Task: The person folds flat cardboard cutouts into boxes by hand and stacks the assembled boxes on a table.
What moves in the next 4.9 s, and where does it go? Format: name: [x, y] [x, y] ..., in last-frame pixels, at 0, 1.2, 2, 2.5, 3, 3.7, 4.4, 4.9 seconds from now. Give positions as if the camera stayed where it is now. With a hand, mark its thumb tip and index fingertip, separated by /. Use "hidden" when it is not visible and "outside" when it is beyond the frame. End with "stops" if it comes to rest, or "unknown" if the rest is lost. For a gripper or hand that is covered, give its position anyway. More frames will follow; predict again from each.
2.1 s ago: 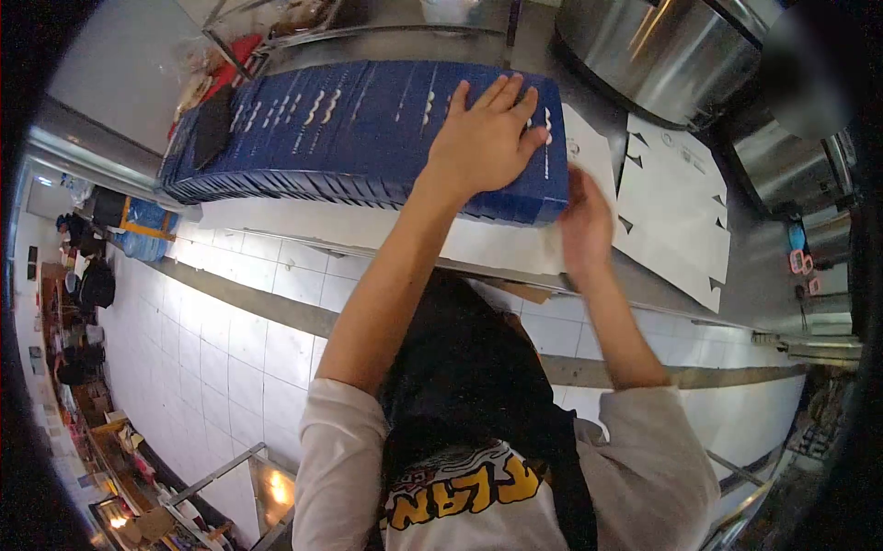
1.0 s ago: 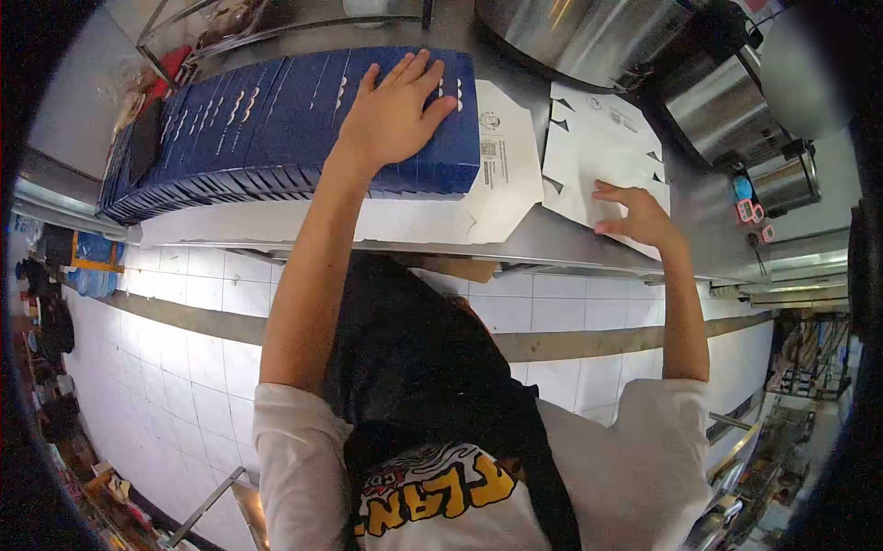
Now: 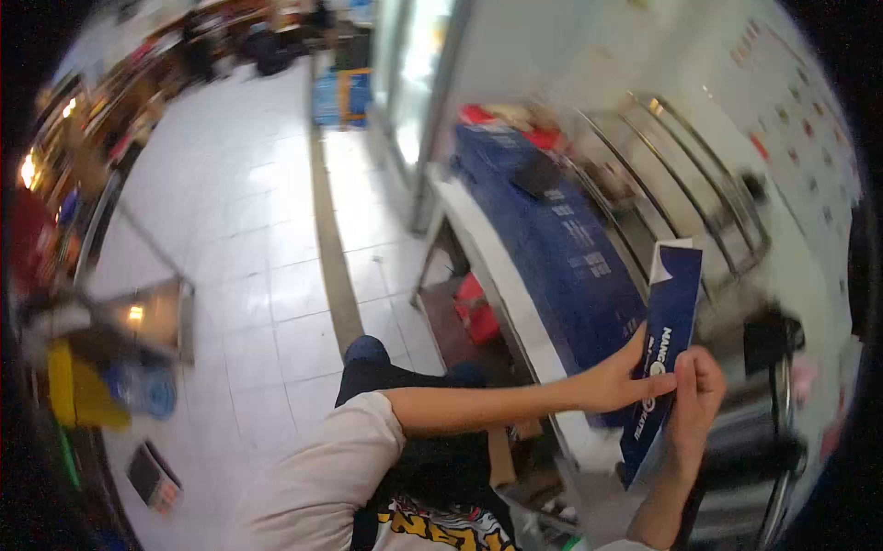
blue and white cardboard box cutout: [662, 351] [568, 257] [560, 274] [573, 301] [590, 302] [582, 299] [578, 300] [599, 302]
blue and white cardboard box cutout: [668, 344] [597, 245] [604, 268] [601, 280] [612, 274] [608, 275] [611, 266] [610, 275]
left hand: [664, 382]/[659, 311] [597, 288]/[563, 251] [589, 287]/[568, 257] [581, 288]/[572, 262] [589, 313]/[585, 284] [578, 317]/[582, 294] [574, 342]/[569, 280] [572, 355]/[577, 289]
right hand: [690, 361]/[682, 367] [594, 258]/[574, 260] [587, 262]/[569, 258] [583, 274]/[573, 264] [594, 300]/[588, 272] [584, 303]/[581, 273] [581, 311]/[583, 246] [579, 325]/[588, 250]

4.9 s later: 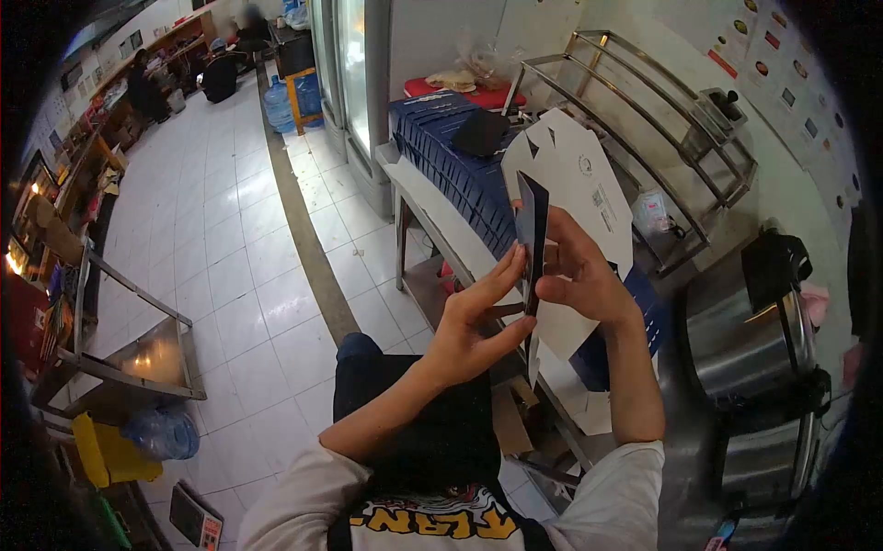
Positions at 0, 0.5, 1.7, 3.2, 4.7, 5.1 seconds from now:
blue and white cardboard box cutout: [549, 262] [568, 205] [576, 228] [248, 225] [310, 370] [337, 408]
blue and white cardboard box cutout: [563, 227] [536, 259] [646, 172] [536, 149] hidden hidden
left hand: [529, 326]/[522, 251] [514, 316]/[502, 251] [558, 250]/[532, 207] [194, 341]/[185, 321] [288, 377]/[271, 347] [371, 407]/[375, 405]
right hand: [528, 292]/[526, 204] [534, 254]/[522, 214] [703, 176]/[708, 172] [556, 173]/[554, 160] [358, 348]/[347, 352] [359, 405]/[366, 393]

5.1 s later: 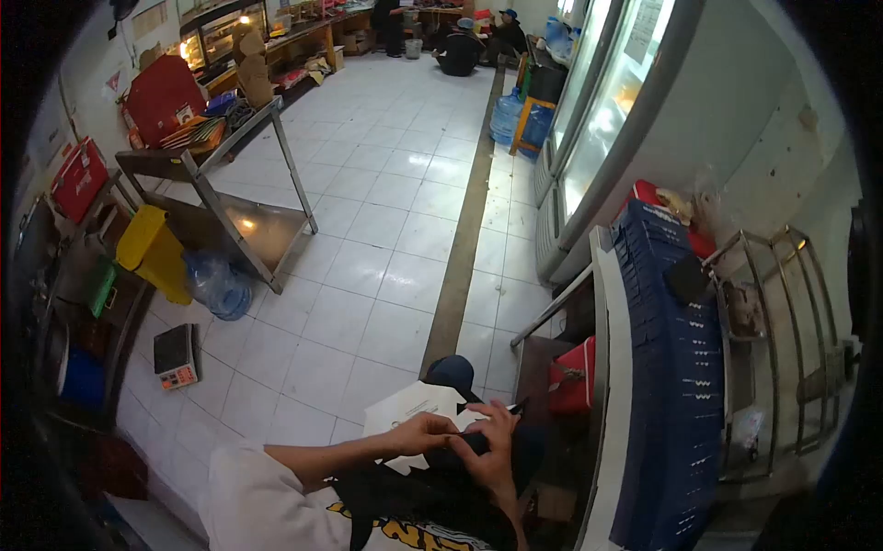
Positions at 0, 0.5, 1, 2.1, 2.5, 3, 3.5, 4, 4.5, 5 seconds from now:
blue and white cardboard box cutout: [430, 420] [447, 419] [438, 415] [473, 413] [473, 422] [509, 399] [504, 386] [453, 398] [432, 390] [474, 370]
left hand: [455, 438]/[457, 438] [464, 438]/[464, 435] [471, 444]/[469, 439] [455, 417]/[462, 394] [446, 421]/[450, 399] [476, 403]/[468, 382] [435, 385]/[435, 380] [467, 384]/[471, 386] [472, 392]/[478, 400] [478, 419]/[481, 411]
right hand: [460, 435]/[472, 430] [499, 434]/[507, 437] [488, 440]/[494, 437] [499, 438]/[503, 437] [482, 452]/[489, 448] [486, 445]/[491, 441] [545, 413]/[543, 403] [505, 422]/[516, 394] [491, 433]/[487, 416] [514, 442]/[516, 429]

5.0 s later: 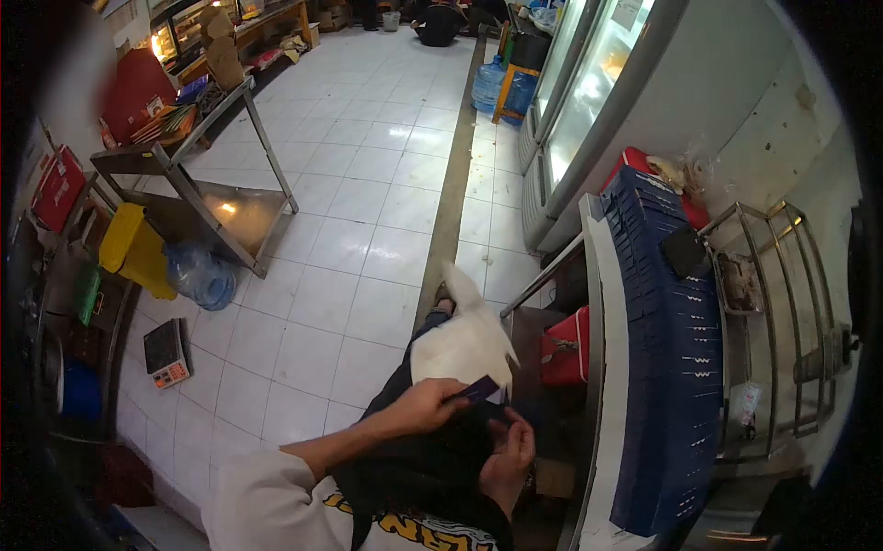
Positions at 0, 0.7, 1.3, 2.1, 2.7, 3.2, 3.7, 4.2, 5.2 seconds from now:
blue and white cardboard box cutout: [462, 351] [449, 390] [493, 392] outside [667, 531] [661, 526] [664, 527] [651, 533] [648, 524]
left hand: [469, 404]/[472, 395] [439, 423]/[428, 424] [431, 380]/[434, 353] outside/[731, 513] [663, 535]/[690, 523] [663, 534]/[697, 517] [662, 534]/[686, 515] [661, 536]/[688, 520] unknown
right hand: [508, 425]/[509, 411] [455, 423]/[460, 405] [493, 430]/[500, 421] outside [659, 537]/[661, 528] [698, 511]/[698, 508] [703, 516]/[703, 505] [688, 517]/[686, 503] [695, 513]/[693, 497]

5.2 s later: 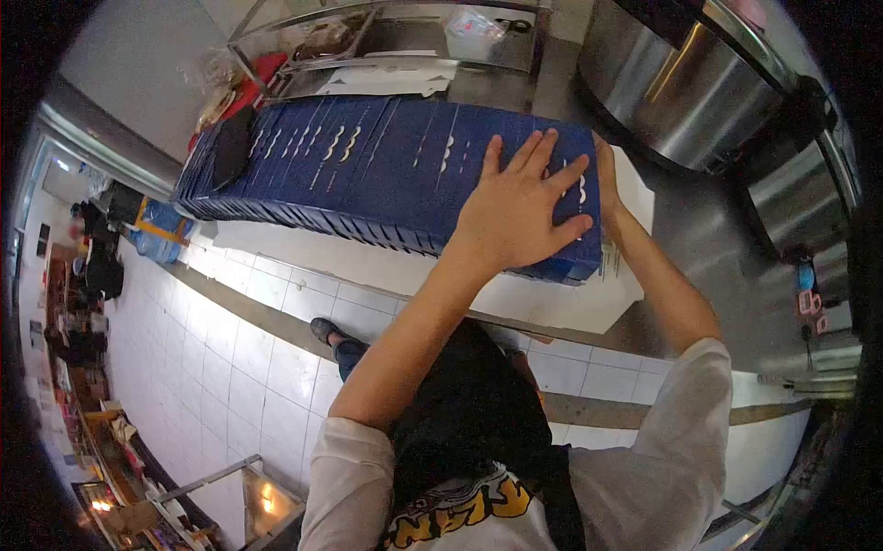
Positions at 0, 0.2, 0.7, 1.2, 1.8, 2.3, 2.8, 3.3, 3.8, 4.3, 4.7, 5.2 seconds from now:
blue and white cardboard box cutout: [585, 207] [591, 208] [594, 211] [582, 215] [579, 208] [552, 273] stops
blue and white cardboard box cutout: [389, 79] [389, 79] [389, 79] [389, 79] [389, 79] [389, 79] [369, 65] [356, 40] [316, 45] [327, 389] [384, 442] [379, 436]
right hand: [595, 135]/[566, 136] [586, 140]/[549, 144] [614, 187]/[596, 177] [585, 273]/[559, 267] [571, 269]/[566, 287] [369, 86]/[380, 60] [345, 84]/[365, 78] [360, 37]/[367, 28] [180, 190]/[173, 128] [238, 439]/[232, 435] [332, 455]/[325, 442] [360, 434]/[351, 424]

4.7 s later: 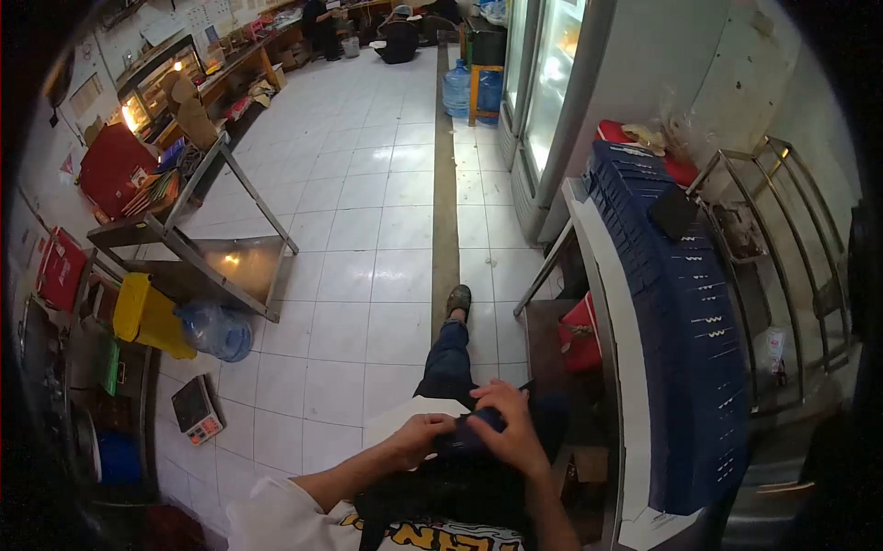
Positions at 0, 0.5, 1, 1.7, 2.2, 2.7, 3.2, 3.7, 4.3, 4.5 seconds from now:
blue and white cardboard box cutout: [435, 424] [433, 415] [504, 369] [490, 379] [502, 355] [458, 362] [465, 372] [504, 376] [450, 387] [443, 372]
left hand: [459, 423]/[464, 426] [480, 431]/[482, 425] [468, 387]/[474, 356] [470, 399]/[467, 378] [463, 386]/[449, 364] [443, 376]/[458, 381] [469, 378]/[476, 389] [488, 409]/[496, 402] [472, 416]/[476, 422] [465, 392]/[474, 398]
right hand: [476, 417]/[486, 405] [498, 431]/[501, 417] [540, 403]/[540, 400] [504, 418]/[508, 407] [489, 422]/[492, 406] [531, 382]/[537, 361] [486, 418]/[502, 379] [516, 412]/[521, 385] [504, 414]/[503, 402] [483, 451]/[498, 405]

